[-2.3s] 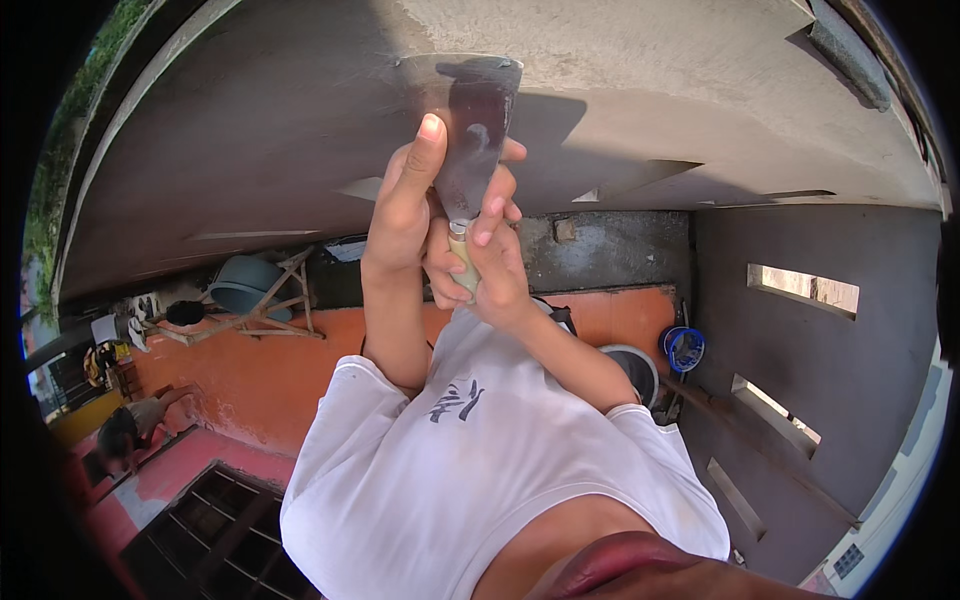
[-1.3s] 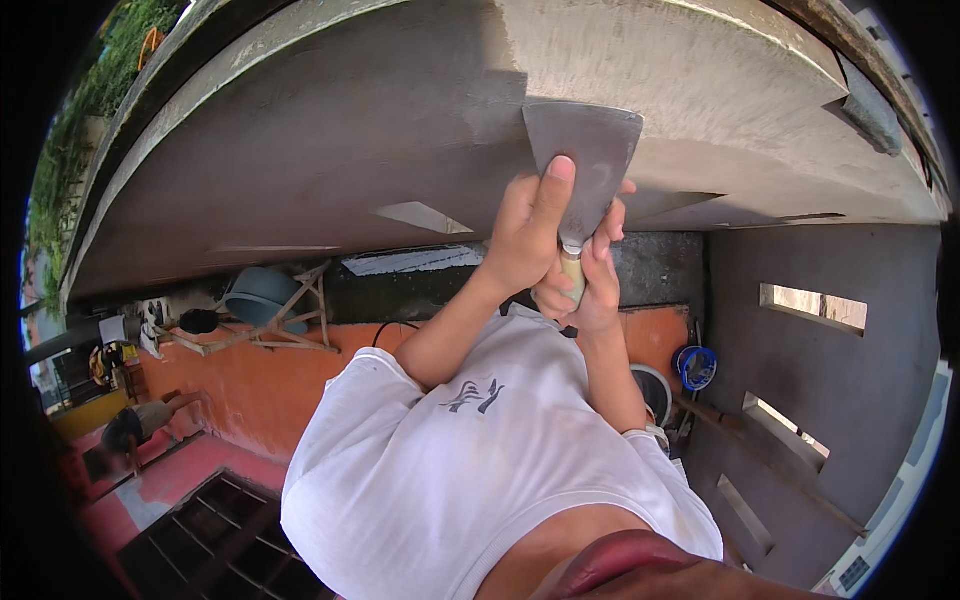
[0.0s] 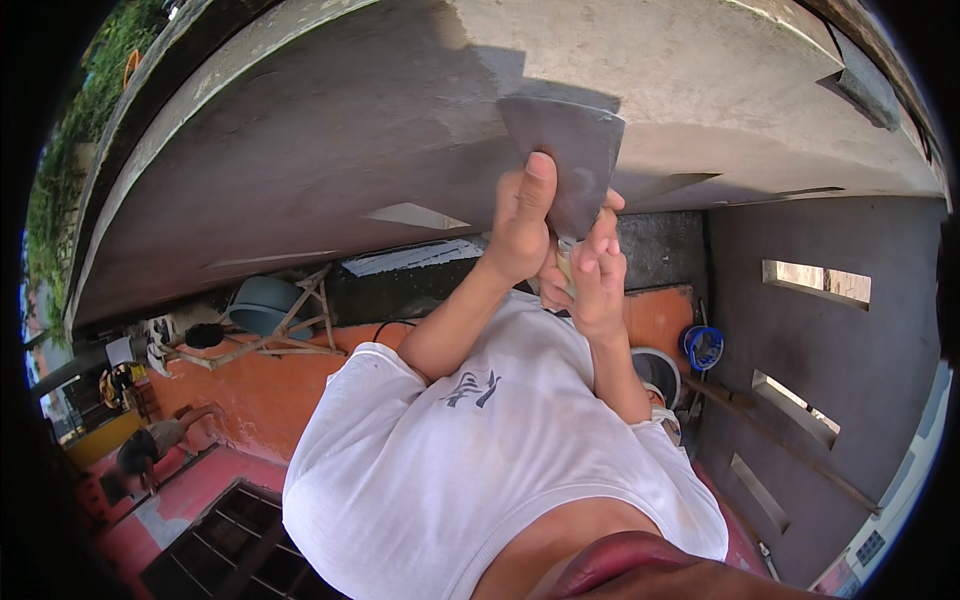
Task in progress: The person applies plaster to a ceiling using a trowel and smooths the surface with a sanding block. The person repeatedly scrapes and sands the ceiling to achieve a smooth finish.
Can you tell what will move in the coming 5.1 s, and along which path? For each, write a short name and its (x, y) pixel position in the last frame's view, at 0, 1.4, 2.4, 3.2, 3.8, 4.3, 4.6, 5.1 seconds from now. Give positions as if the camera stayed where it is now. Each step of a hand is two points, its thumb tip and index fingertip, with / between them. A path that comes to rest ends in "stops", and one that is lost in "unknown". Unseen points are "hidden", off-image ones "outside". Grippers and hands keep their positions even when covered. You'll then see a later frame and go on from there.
metal putty knife with pale green handle: (570, 195) (574, 192) (590, 180) (555, 183) (556, 183) (550, 187) (531, 196) (528, 199)
left hand: (528, 156)/(607, 201) (525, 157)/(604, 199) (532, 154)/(628, 185) (492, 157)/(594, 193) (488, 153)/(591, 187) (482, 158)/(580, 202) (473, 164)/(568, 197) (484, 151)/(559, 195)
right hand: (576, 250)/(581, 263) (573, 235)/(578, 231) (606, 226)/(616, 228) (566, 225)/(586, 231) (573, 232)/(582, 237) (559, 235)/(568, 236) (544, 240)/(553, 239) (540, 236)/(520, 238)

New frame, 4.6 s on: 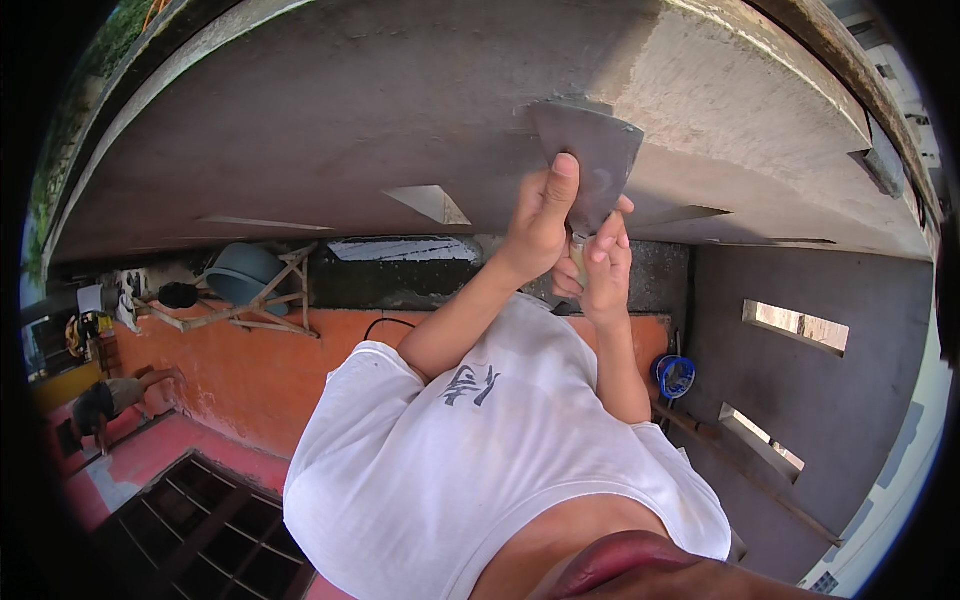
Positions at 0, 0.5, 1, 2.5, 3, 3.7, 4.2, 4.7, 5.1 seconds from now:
metal putty knife with pale green handle: (590, 199) (587, 201) (594, 202) (668, 295) (734, 309) (809, 353) (844, 377) (626, 393) (598, 356)
dark gray sandpaper sheet with printed back: hidden hidden hidden hidden hidden hidden hidden (622, 337) (546, 323)
left hand: (560, 156)/(624, 206) (579, 146)/(618, 203) (587, 159)/(624, 208) (890, 219)/(887, 214) (874, 144)/(886, 143) (636, 246)/(660, 284) (503, 343)/(517, 354) (508, 387)/(505, 356) (504, 407)/(490, 368)
right hand: (591, 242)/(593, 244) (584, 239)/(563, 237) (589, 248)/(559, 234) (659, 321)/(688, 287) (721, 306)/(739, 285) (917, 209)/(923, 205) (846, 347)/(849, 347) (623, 372)/(631, 365) (578, 342)/(581, 328)

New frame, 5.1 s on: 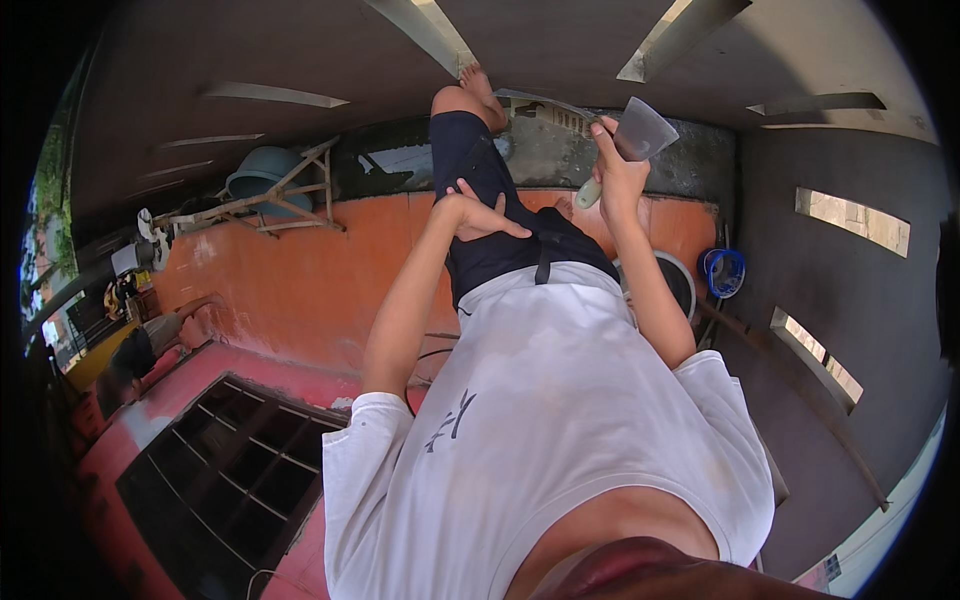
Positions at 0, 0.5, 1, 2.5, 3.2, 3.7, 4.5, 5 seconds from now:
metal putty knife with pale green handle: (622, 153) (507, 201) (541, 184) (590, 130) (522, 119) (534, 142) (523, 127) (509, 117)
dark gray sandpaper sheet with printed back: (552, 108) (465, 145) (453, 158) (483, 133) (491, 141) (488, 137) (487, 141) (484, 112)
left hand: (514, 238)/(501, 199) (416, 168)/(420, 156) (460, 166)/(431, 148) (492, 155)/(457, 126) (476, 144)/(470, 111) (473, 137)/(475, 111) (466, 139)/(461, 118) (459, 117)/(456, 115)
right hand: (594, 128)/(598, 120) (491, 190)/(483, 179) (529, 187)/(535, 171) (581, 108)/(578, 111) (497, 132)/(491, 108) (514, 158)/(504, 139) (504, 148)/(490, 134) (491, 134)/(477, 114)

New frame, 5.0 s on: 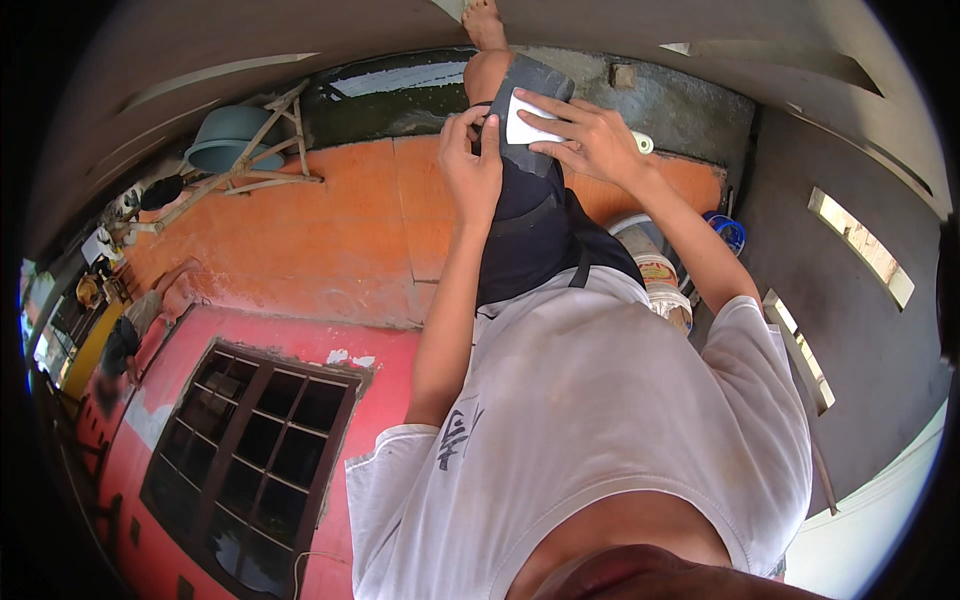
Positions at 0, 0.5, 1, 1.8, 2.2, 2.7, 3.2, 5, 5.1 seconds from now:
metal putty knife with pale green handle: (564, 129) (573, 132) (574, 120) (595, 83) (592, 91) (595, 93) (600, 80) (590, 69) (589, 53)
dark gray sandpaper sheet with printed back: (530, 115) (531, 114) (538, 104) (545, 85) (551, 73) (552, 73) (560, 70) (554, 53) (550, 45)
left hand: (495, 120)/(489, 114) (492, 116)/(486, 107) (496, 108)/(492, 98) (501, 70)/(491, 58) (538, 115)/(502, 81) (545, 111)/(505, 77) (544, 109)/(512, 70) (544, 96)/(506, 59) (543, 89)/(505, 53)
right hand: (539, 149)/(521, 119) (547, 151)/(527, 119) (552, 151)/(525, 117) (564, 108)/(541, 69) (561, 106)/(543, 68) (567, 112)/(549, 77) (571, 112)/(548, 73) (567, 98)/(533, 65) (567, 85)/(534, 51)

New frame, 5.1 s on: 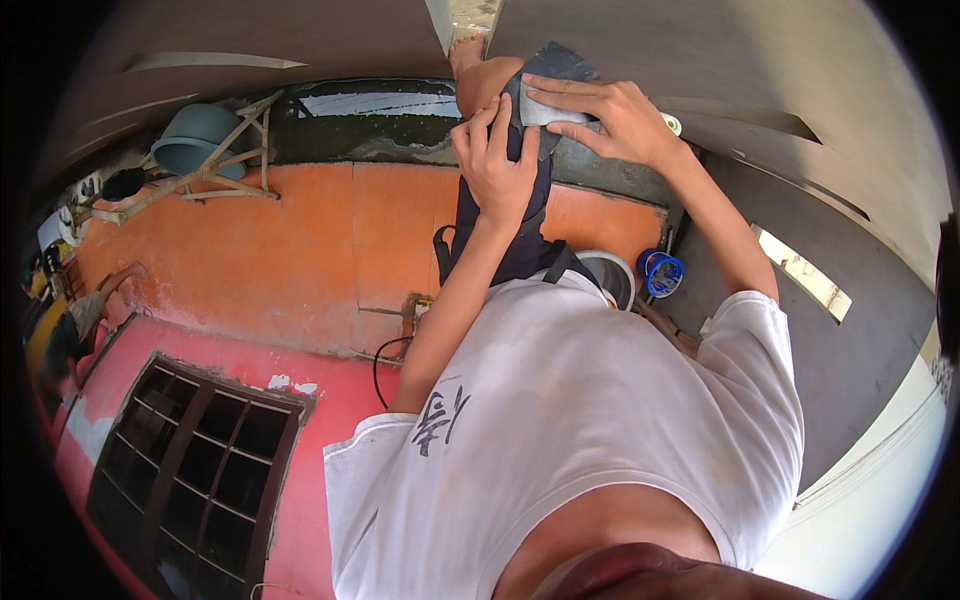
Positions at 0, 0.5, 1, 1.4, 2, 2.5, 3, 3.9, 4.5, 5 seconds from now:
metal putty knife with pale green handle: (581, 108) (586, 113) (579, 124) (585, 103) (577, 97) (580, 104) (580, 110) (582, 112) (593, 105) (604, 92)
left hand: (532, 134)/(508, 99) (538, 132)/(510, 103) (540, 135)/(514, 105) (539, 133)/(511, 103) (530, 130)/(505, 99) (531, 132)/(513, 97) (531, 133)/(514, 100) (538, 133)/(521, 100) (537, 130)/(498, 89) (548, 123)/(516, 81)
right hand: (558, 133)/(535, 100) (562, 125)/(544, 90) (555, 136)/(542, 100) (557, 114)/(549, 83) (551, 98)/(541, 77) (546, 102)/(541, 85) (552, 105)/(545, 90) (561, 106)/(554, 89) (561, 112)/(546, 95) (567, 93)/(556, 76)

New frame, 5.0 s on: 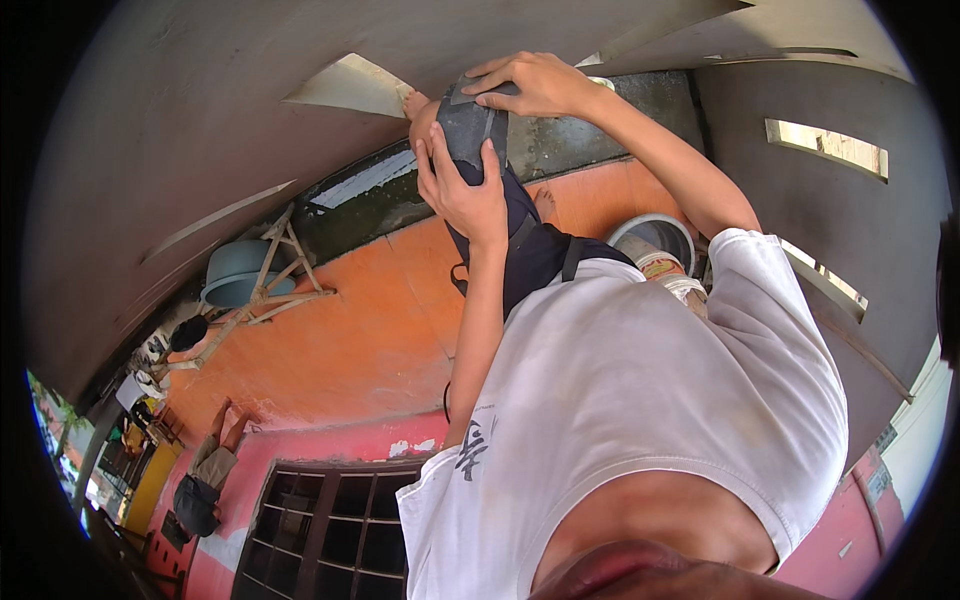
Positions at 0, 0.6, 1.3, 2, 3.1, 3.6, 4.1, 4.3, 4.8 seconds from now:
metal putty knife with pale green handle: (518, 88) (510, 107) (537, 91) (525, 112) (510, 127) stops
left hand: (487, 145)/(435, 128) (487, 148)/(435, 131) (497, 153)/(449, 134) (498, 160)/(451, 142) (485, 161)/(439, 142) (484, 161)/(438, 142) (491, 161)/(446, 141) stops
right hand: (485, 111)/(470, 100) (484, 118)/(468, 109) (497, 107)/(487, 97) (497, 119)/(485, 108) (490, 144)/(471, 136) (490, 142)/(468, 132) (496, 134)/(475, 125) stops

